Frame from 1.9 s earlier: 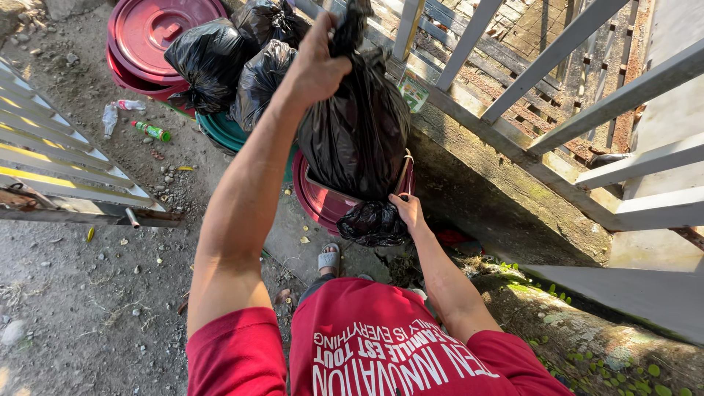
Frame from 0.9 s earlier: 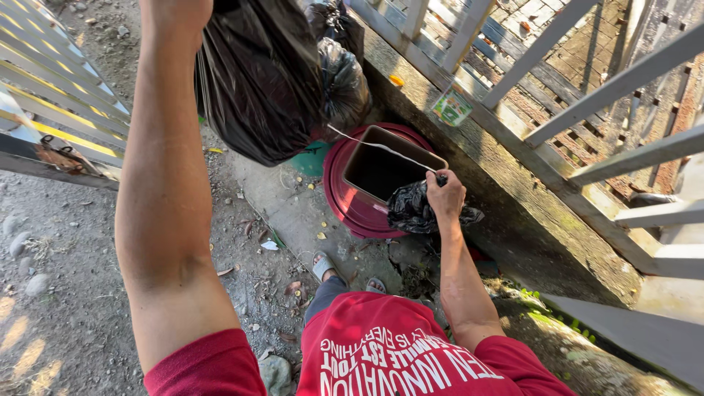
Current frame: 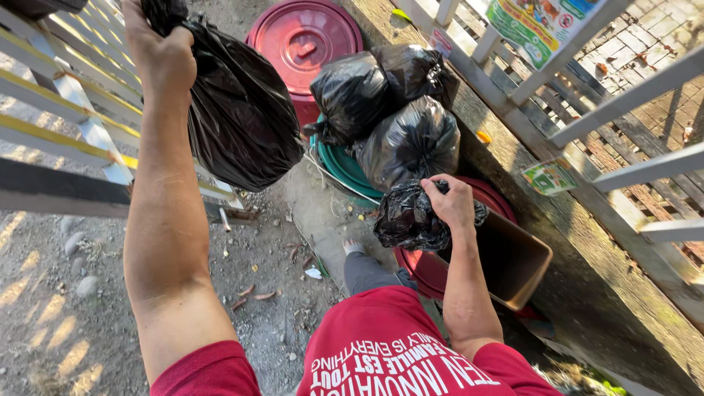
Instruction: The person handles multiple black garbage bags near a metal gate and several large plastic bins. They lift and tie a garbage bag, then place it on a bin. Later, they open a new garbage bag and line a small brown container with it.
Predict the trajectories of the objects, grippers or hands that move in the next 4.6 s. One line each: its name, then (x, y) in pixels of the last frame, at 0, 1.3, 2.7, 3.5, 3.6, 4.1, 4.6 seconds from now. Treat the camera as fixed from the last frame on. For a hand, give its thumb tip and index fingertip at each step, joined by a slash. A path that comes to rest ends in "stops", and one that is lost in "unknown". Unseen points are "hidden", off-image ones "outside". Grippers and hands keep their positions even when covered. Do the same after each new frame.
large black garbage bag: (240, 110) (322, 49) (331, 60) (332, 49) (330, 43) (332, 48) (334, 48)
small crumpled black plastic bag: (412, 217) (397, 150) hidden hidden hidden hidden hidden
left hand: (185, 34)/(165, 2) outside (356, 67)/(366, 47) outside outside outside outside
right hand: (424, 180)/(431, 180) (434, 147)/(438, 158) (384, 86)/(390, 73) (348, 15)/(352, 9) (348, 2)/(355, 0) (346, 15)/(348, 8) (353, 8)/(356, 1)

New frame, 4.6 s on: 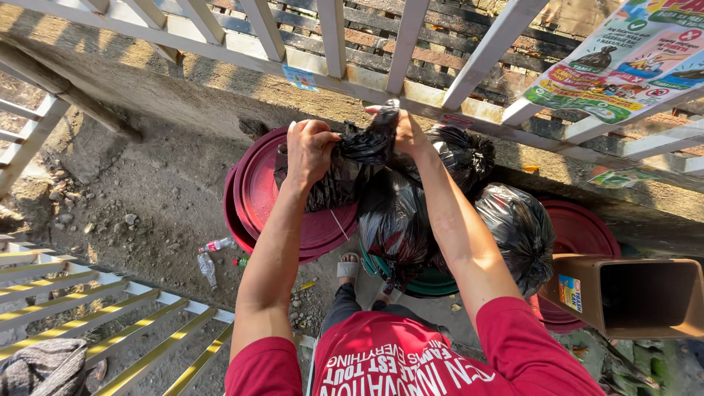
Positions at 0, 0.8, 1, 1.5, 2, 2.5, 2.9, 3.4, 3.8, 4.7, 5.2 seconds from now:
large black garbage bag: (341, 171) (334, 163) (333, 157) (340, 156) (348, 166) (347, 166) (367, 167) (346, 169) stops
left hand: (335, 140)/(338, 138) (288, 168)/(292, 166) (300, 198)/(304, 198) (342, 197)/(319, 173) (300, 173)/(306, 170) (288, 152)/(293, 141) (346, 153)/(344, 140) (460, 169)/(460, 156) (435, 192)/(435, 162) (388, 235)/(363, 215) (391, 243)/(372, 222)
right hand: (369, 138)/(365, 127) (392, 121)/(410, 117) (360, 152)/(366, 153) (362, 187)/(362, 182) (379, 201)/(383, 191) (374, 225)/(380, 200) (411, 213)/(434, 192) (470, 229)/(489, 215) (456, 227)/(470, 211) (419, 231)/(428, 208) (442, 191)/(466, 165)

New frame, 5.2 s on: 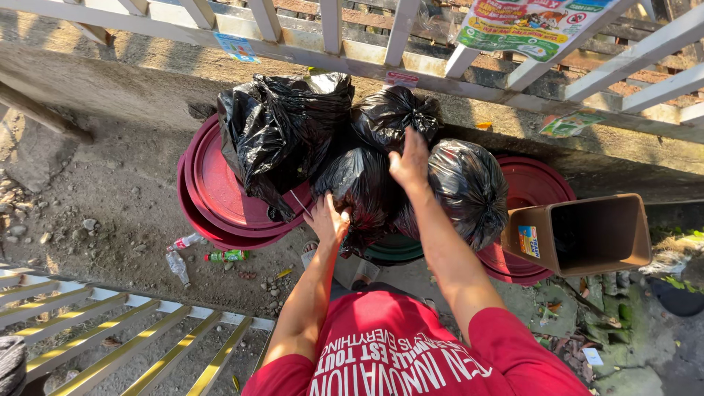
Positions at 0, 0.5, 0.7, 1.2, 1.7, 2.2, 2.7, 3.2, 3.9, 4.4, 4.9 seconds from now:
large black garbage bag: (280, 132) (280, 132) (280, 132) (280, 132) (291, 130) (261, 155) (230, 135) (239, 132) (240, 151) (272, 156) (266, 147)
knotted black garbage bag: (396, 118) (393, 123) (391, 124) (414, 96) (414, 70) (346, 105) (247, 76) (214, 44) (152, 82) (88, 60) (88, 60)
left hand: (349, 211)/(327, 192) (342, 203)/(329, 191) (341, 203)/(330, 191) (351, 209)/(332, 190) (307, 159)/(269, 141) (219, 93)/(216, 89) (222, 86)/(142, 57) (252, 160)/(244, 153) (166, 141)/(160, 128) (203, 139)/(171, 135) (211, 150)/(199, 144)
right hand: (390, 153)/(410, 124) (393, 143)/(403, 121) (416, 120)/(413, 110) (449, 66)/(445, 58) (464, 41)/(457, 27) (389, 63)/(383, 53) (291, 45)/(285, 31) (272, 6)/outside (227, 118)/(225, 105) (245, 141)/(237, 132) (259, 90)/(260, 81)

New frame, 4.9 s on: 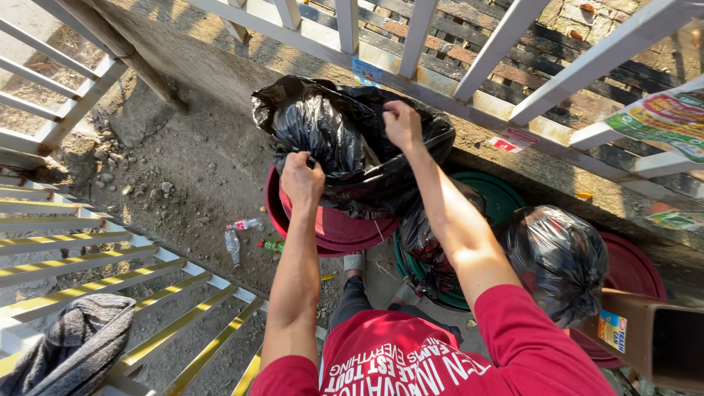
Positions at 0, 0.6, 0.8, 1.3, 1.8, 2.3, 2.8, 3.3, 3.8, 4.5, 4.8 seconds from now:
large black garbage bag: (368, 171) (370, 173) (369, 173) (369, 154) (360, 160) (358, 156) (361, 132) (369, 147) (377, 145) (376, 160) (380, 163)
left hand: (317, 161)/(308, 153) (318, 159)/(313, 152) (323, 167)/(320, 159) (314, 133)/(304, 116) (300, 165)/(303, 151) (306, 190)/(312, 176) (280, 120)/(281, 115) (229, 99)/(221, 87) (331, 135)/(314, 107) (357, 121)/(354, 121) (346, 111)/(348, 101)
right hand: (377, 116)/(379, 107) (391, 104)/(400, 106) (374, 129)/(389, 105) (444, 58)/(444, 71) (398, 109)/(398, 83) (384, 105)/(397, 98) (458, 26)/(453, 27) (536, 38)/(526, 54) (464, 107)/(488, 66) (425, 151)/(437, 101) (426, 111)/(431, 114)

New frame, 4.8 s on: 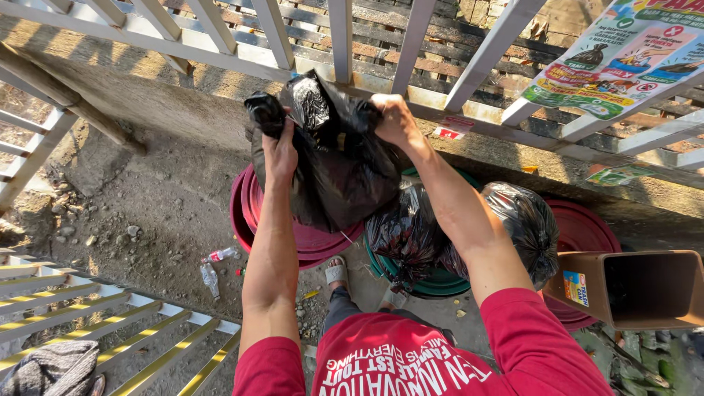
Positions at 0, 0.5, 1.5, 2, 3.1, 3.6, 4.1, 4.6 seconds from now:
left hand: (290, 120)/(290, 110) (306, 120)/(309, 117) (327, 148)/(314, 128) (351, 143)/(348, 130) (332, 147)/(319, 120) (330, 151)/(328, 125) (333, 161)/(330, 128) (335, 158)/(323, 126)
right hand: (365, 108)/(370, 110) (367, 100)/(360, 99) (365, 116)/(361, 121) (353, 137)/(345, 128) (346, 129)/(351, 128) (352, 144)/(351, 129) (342, 142)/(344, 133) (345, 152)/(337, 134)

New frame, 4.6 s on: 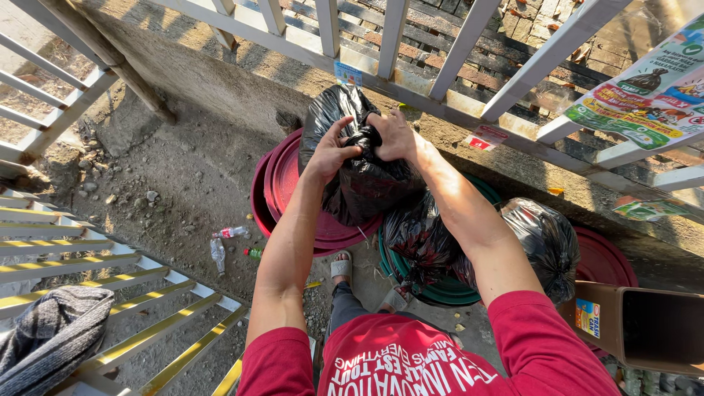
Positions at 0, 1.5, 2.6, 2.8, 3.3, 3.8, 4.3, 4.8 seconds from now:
left hand: (361, 150)/(354, 116) (353, 150)/(349, 144) (294, 197)/(295, 198) (308, 202)/(299, 189) (355, 150)/(354, 142) (369, 149)/(368, 137) (364, 151)/(365, 130) (357, 146)/(356, 141)
right hand: (372, 146)/(368, 127) (359, 136)/(362, 140) (398, 131)/(399, 141) (397, 129)/(398, 132) (391, 159)/(390, 153) (376, 136)/(376, 126) (371, 144)/(367, 129) (373, 147)/(370, 121)

